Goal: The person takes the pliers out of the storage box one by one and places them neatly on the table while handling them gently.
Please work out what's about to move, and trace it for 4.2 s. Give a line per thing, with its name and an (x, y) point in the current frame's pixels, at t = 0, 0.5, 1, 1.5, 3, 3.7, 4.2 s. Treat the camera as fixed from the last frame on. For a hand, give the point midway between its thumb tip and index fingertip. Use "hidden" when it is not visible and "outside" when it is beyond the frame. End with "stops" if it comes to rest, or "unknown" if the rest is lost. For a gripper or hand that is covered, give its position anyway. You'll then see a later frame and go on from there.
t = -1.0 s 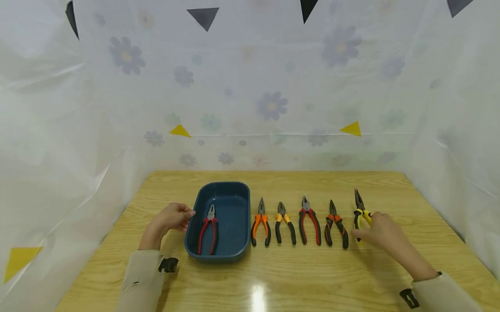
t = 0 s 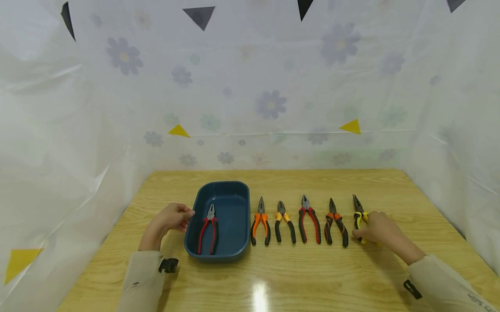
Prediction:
right hand: (364, 235) (363, 231) (364, 231) (365, 229) (366, 228) (346, 205) (300, 185)

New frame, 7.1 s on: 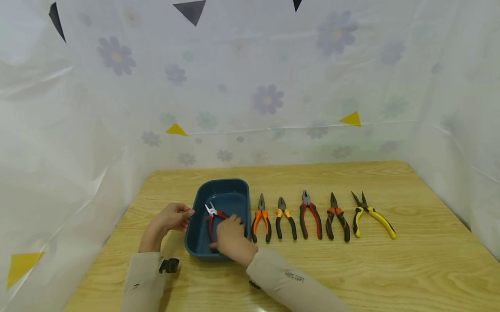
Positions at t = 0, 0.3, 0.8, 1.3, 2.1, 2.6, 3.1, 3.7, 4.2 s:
red and black combination pliers: (217, 218) (218, 218) (218, 218) (219, 218) (216, 219) (215, 213) (223, 206) (249, 204) (268, 203)
right hand: (221, 238) (226, 235) (226, 232) (226, 233) (221, 236) (220, 229) (230, 224) (256, 222) (276, 221)

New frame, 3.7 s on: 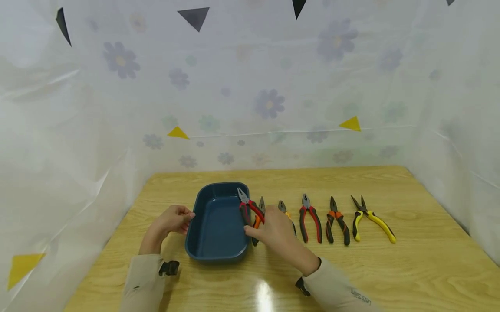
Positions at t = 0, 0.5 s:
red and black combination pliers: (249, 206) (268, 205)
right hand: (256, 224) (276, 223)

